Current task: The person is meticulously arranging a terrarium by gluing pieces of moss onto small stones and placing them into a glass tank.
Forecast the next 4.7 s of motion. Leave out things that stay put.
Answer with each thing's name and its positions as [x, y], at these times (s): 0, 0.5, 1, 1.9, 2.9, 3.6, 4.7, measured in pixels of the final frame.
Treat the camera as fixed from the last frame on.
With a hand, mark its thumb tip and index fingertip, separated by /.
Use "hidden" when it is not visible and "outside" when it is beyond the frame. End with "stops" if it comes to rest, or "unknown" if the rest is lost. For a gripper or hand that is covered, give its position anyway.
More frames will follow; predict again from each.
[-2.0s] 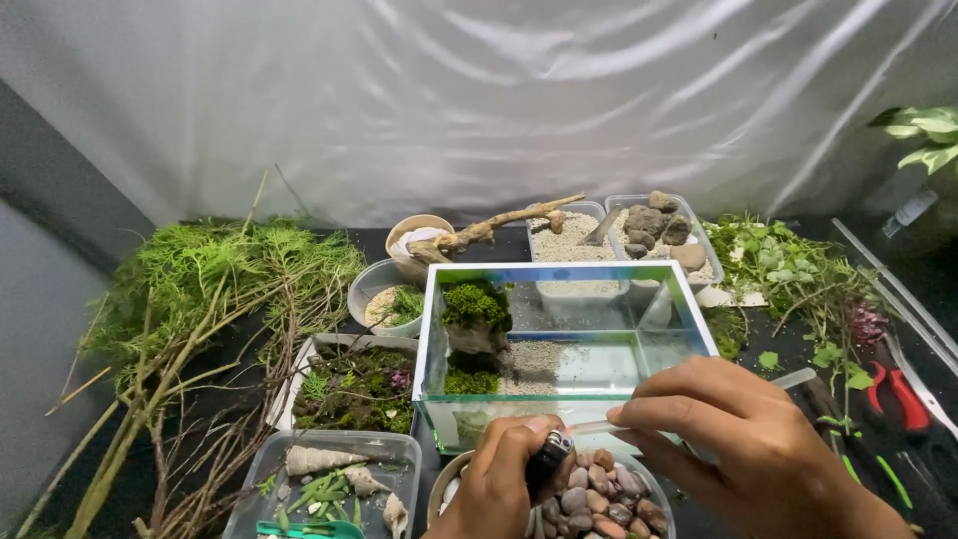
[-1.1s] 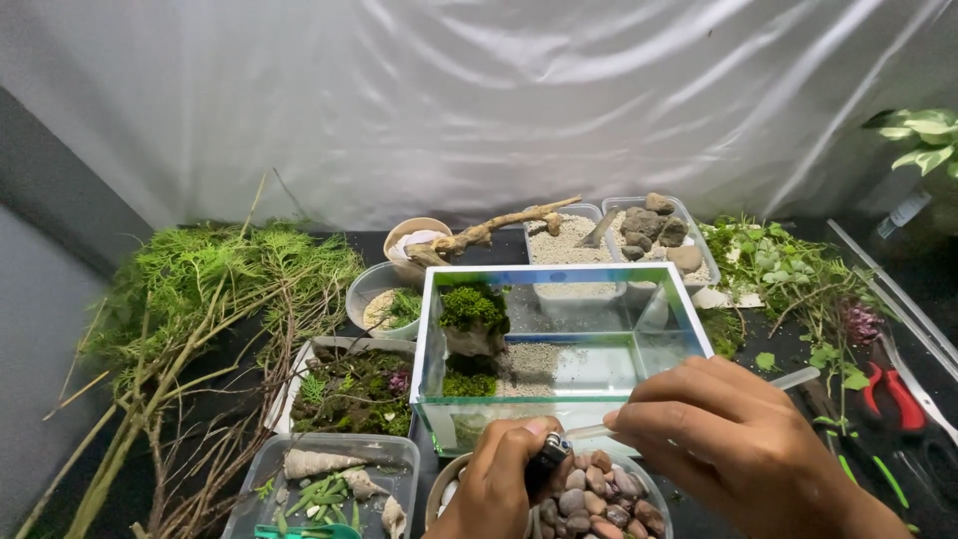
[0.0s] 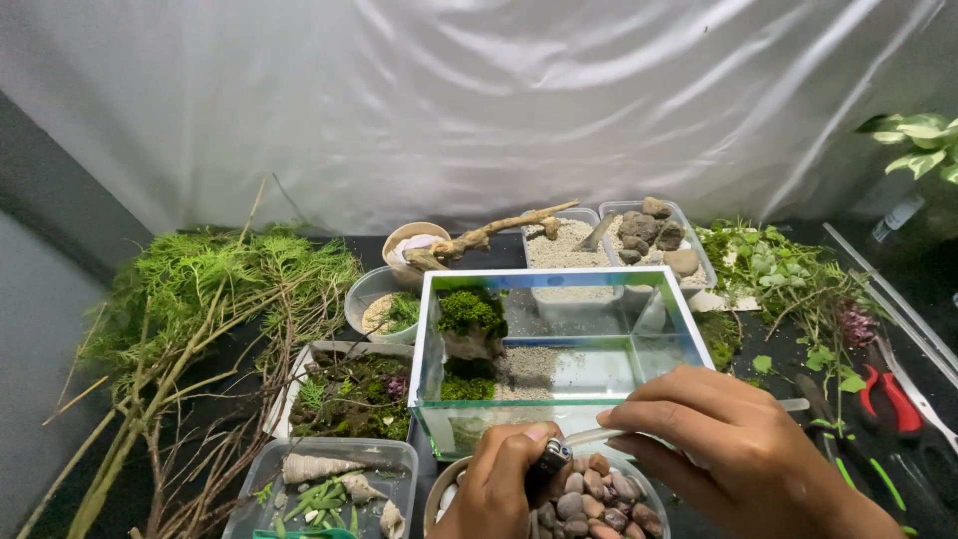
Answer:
black lighter: [546, 466] [547, 465] [547, 464] [546, 464] [547, 464] [547, 463] [502, 514]
translucent hot glue stick: [689, 421] [691, 427] [689, 426] [689, 420] [687, 422] [691, 431] [719, 441]
left hand: [566, 474]/[556, 428] [596, 481]/[562, 433] [604, 480]/[561, 431] [562, 476]/[554, 426] [594, 486]/[560, 428] [602, 490]/[558, 429] [516, 526]/[498, 492]
right hand: [627, 444]/[610, 419] [625, 445]/[608, 424] [627, 446]/[605, 429] [624, 444]/[614, 421] [622, 445]/[611, 424] [626, 445]/[611, 422] [655, 462]/[636, 447]

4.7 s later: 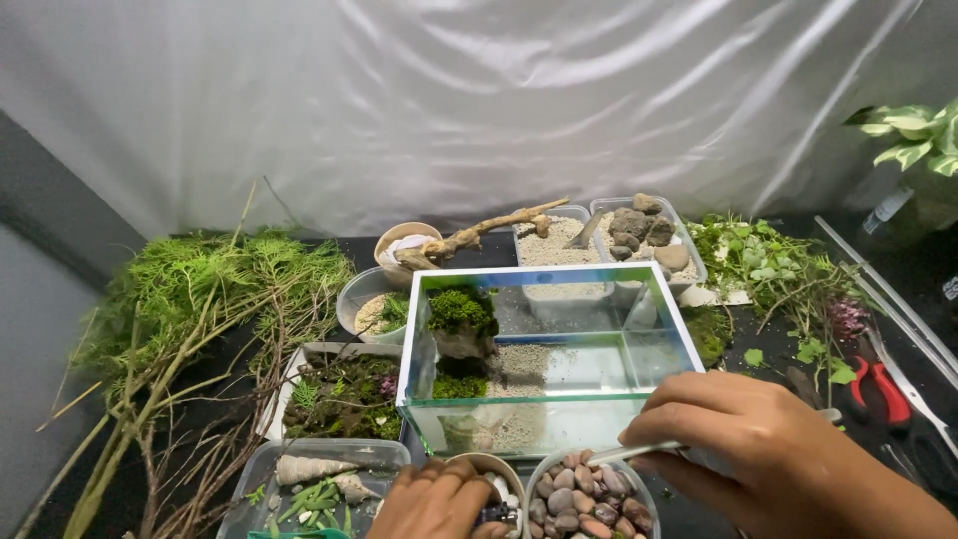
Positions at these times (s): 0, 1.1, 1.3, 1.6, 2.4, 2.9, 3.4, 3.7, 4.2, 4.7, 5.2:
black lighter: [495, 514] hidden hidden [479, 502] stops
translucent hot glue stick: [704, 437] [716, 434] [721, 433] [712, 434] [669, 452] [671, 447] [678, 447] [678, 451] [679, 462] [688, 486] [565, 513]
left hand: [509, 525]/[491, 492] [587, 510]/[558, 501] [575, 505]/[585, 499] [537, 492]/[543, 467] [545, 497]/[543, 469] [542, 499]/[545, 467] [541, 493]/[542, 467] [535, 495]/[536, 462] [536, 500]/[538, 465] [537, 510]/[536, 477] [527, 500]/[522, 471]
right hand: [641, 459]/[622, 445] [643, 456]/[636, 443] [649, 453]/[644, 438] [648, 456]/[629, 439] [599, 475]/[580, 465] [598, 474]/[582, 464] [596, 473]/[586, 471] [601, 475]/[592, 471] [607, 480]/[584, 461] [608, 509]/[597, 501] [575, 511]/[566, 492]

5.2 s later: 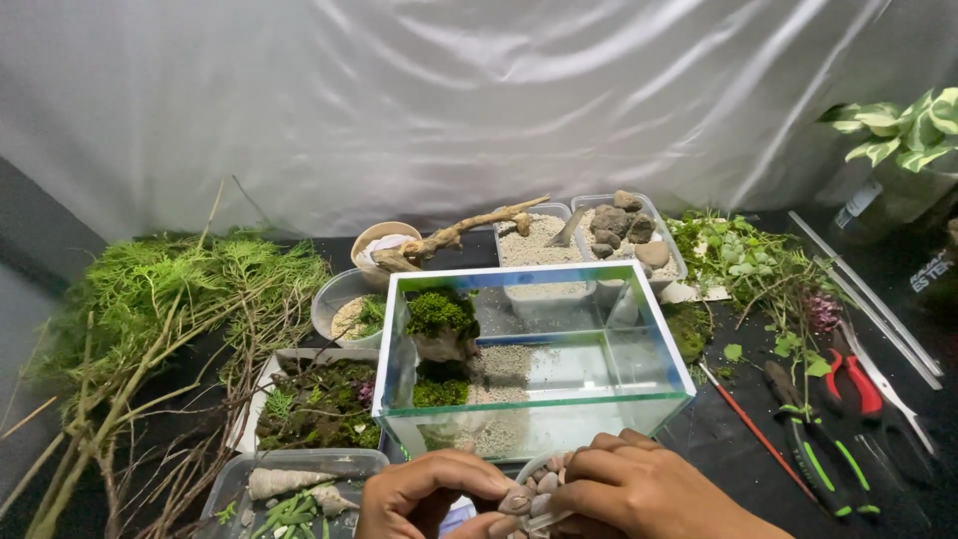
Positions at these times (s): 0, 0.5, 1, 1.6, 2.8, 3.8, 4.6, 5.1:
translucent hot glue stick: [551, 521] [624, 495] stops
small gray-brown pebble: [515, 502] [515, 505] [517, 500] [519, 499] [534, 502] [530, 509] [534, 513] [526, 515]
left hand: [511, 512]/[506, 482] [466, 509]/[493, 478] [489, 516]/[502, 476] [500, 515]/[504, 470] [526, 514]/[526, 476] [522, 513]/[526, 481] [521, 526]/[522, 487] [517, 517]/[518, 486]
right hand: [561, 519]/[552, 499] [780, 270]/[773, 264] [731, 292]/[732, 290] [742, 307]/[740, 303] outside/[529, 485] outside/[528, 502] outside/[545, 495] outside/[537, 506]

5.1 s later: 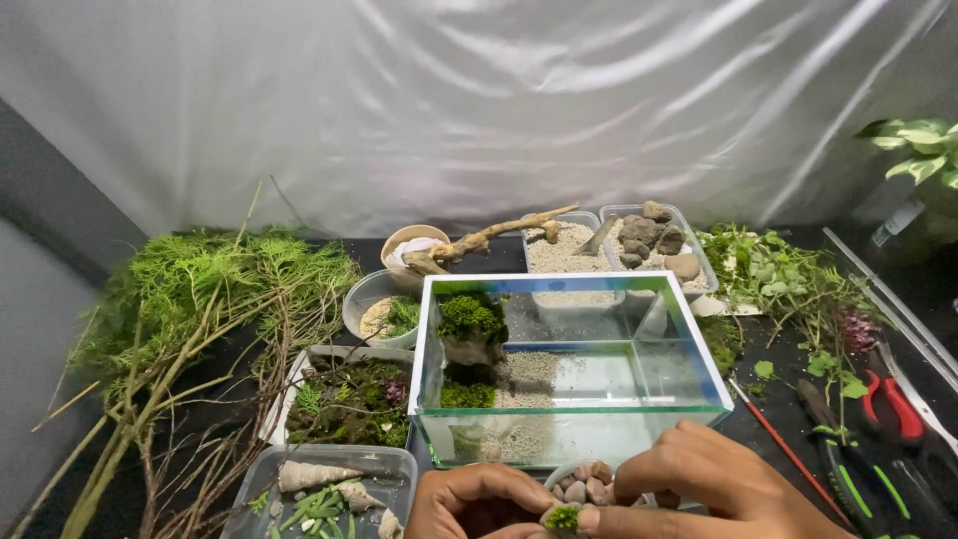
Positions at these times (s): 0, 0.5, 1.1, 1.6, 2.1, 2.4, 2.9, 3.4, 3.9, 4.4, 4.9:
small green moss tuft: [561, 518] [562, 518] [580, 526] [573, 535] [571, 521] [571, 513] [573, 523] [577, 512] [565, 514] [561, 522] [560, 525]
left hand: [547, 522]/[548, 491] [546, 522]/[548, 490] [536, 536]/[563, 516] outside/[563, 511] [551, 527]/[557, 494] [550, 524]/[548, 489] [551, 528]/[555, 495] [559, 527]/[563, 484] [560, 521]/[570, 480] [555, 530]/[573, 481] [546, 514]/[574, 484]
right hand: outside/[575, 511] outside/[587, 498] [638, 537]/[581, 504] [626, 538]/[569, 502] outside/[577, 500] [637, 532]/[592, 486] outside/[577, 442] outside/[606, 442] outside/[611, 478] outside/[572, 494] outside/[572, 506]

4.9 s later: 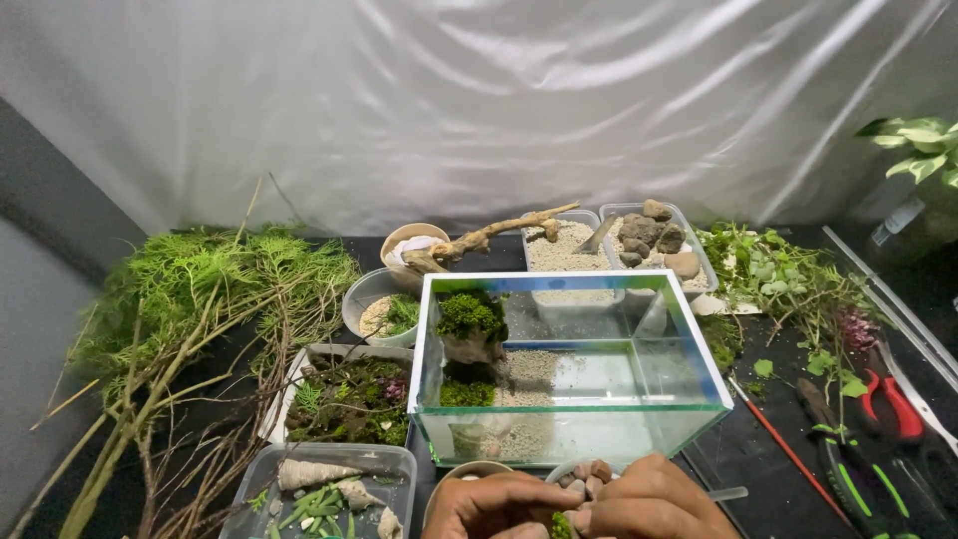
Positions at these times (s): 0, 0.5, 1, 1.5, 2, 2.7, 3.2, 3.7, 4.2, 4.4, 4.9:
small gray-brown pebble: [569, 527] [580, 531] [591, 536] hidden hidden hidden hidden hidden hidden hidden hidden
small green moss tuft: [560, 526] [560, 537] [582, 531] outside outside outside outside outside outside outside outside
left hand: [546, 515]/[574, 485] [534, 499]/[575, 487] [524, 499]/[546, 458] [512, 486]/[532, 450] [512, 486]/[530, 450] [510, 478]/[530, 448] stops
right hand: outside/[572, 507] outside/[578, 534] outside outside outside outside outside outside/[577, 527] outside/[574, 534] outside outside/[580, 534]

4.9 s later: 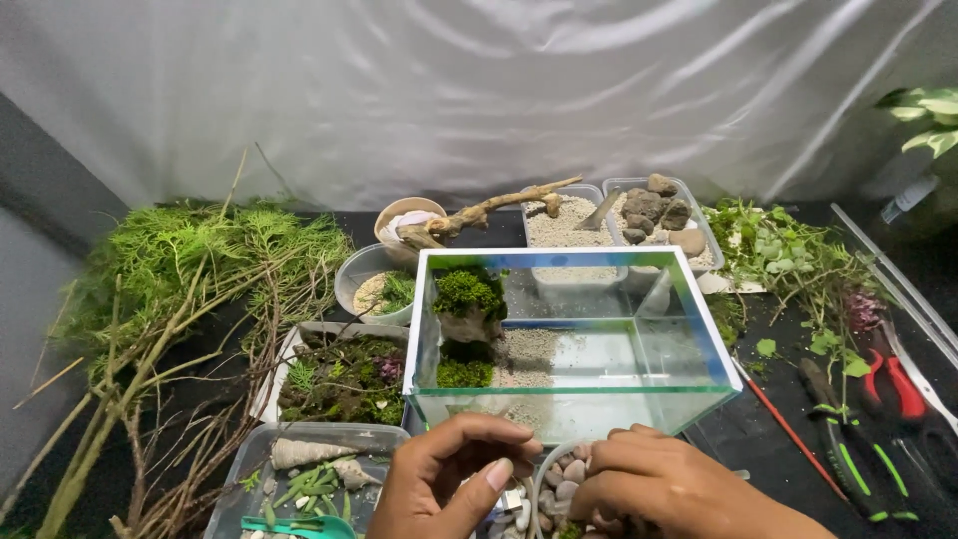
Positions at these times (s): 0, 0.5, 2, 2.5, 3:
left hand: [506, 459]/[527, 431] [530, 467]/[550, 444] [563, 510]/[591, 488] [539, 528]/[542, 518] [526, 492]/[528, 474]
right hand: [584, 531]/[578, 516] [652, 499]/outside [631, 530]/[625, 534] [644, 530]/outside [657, 529]/[619, 538]

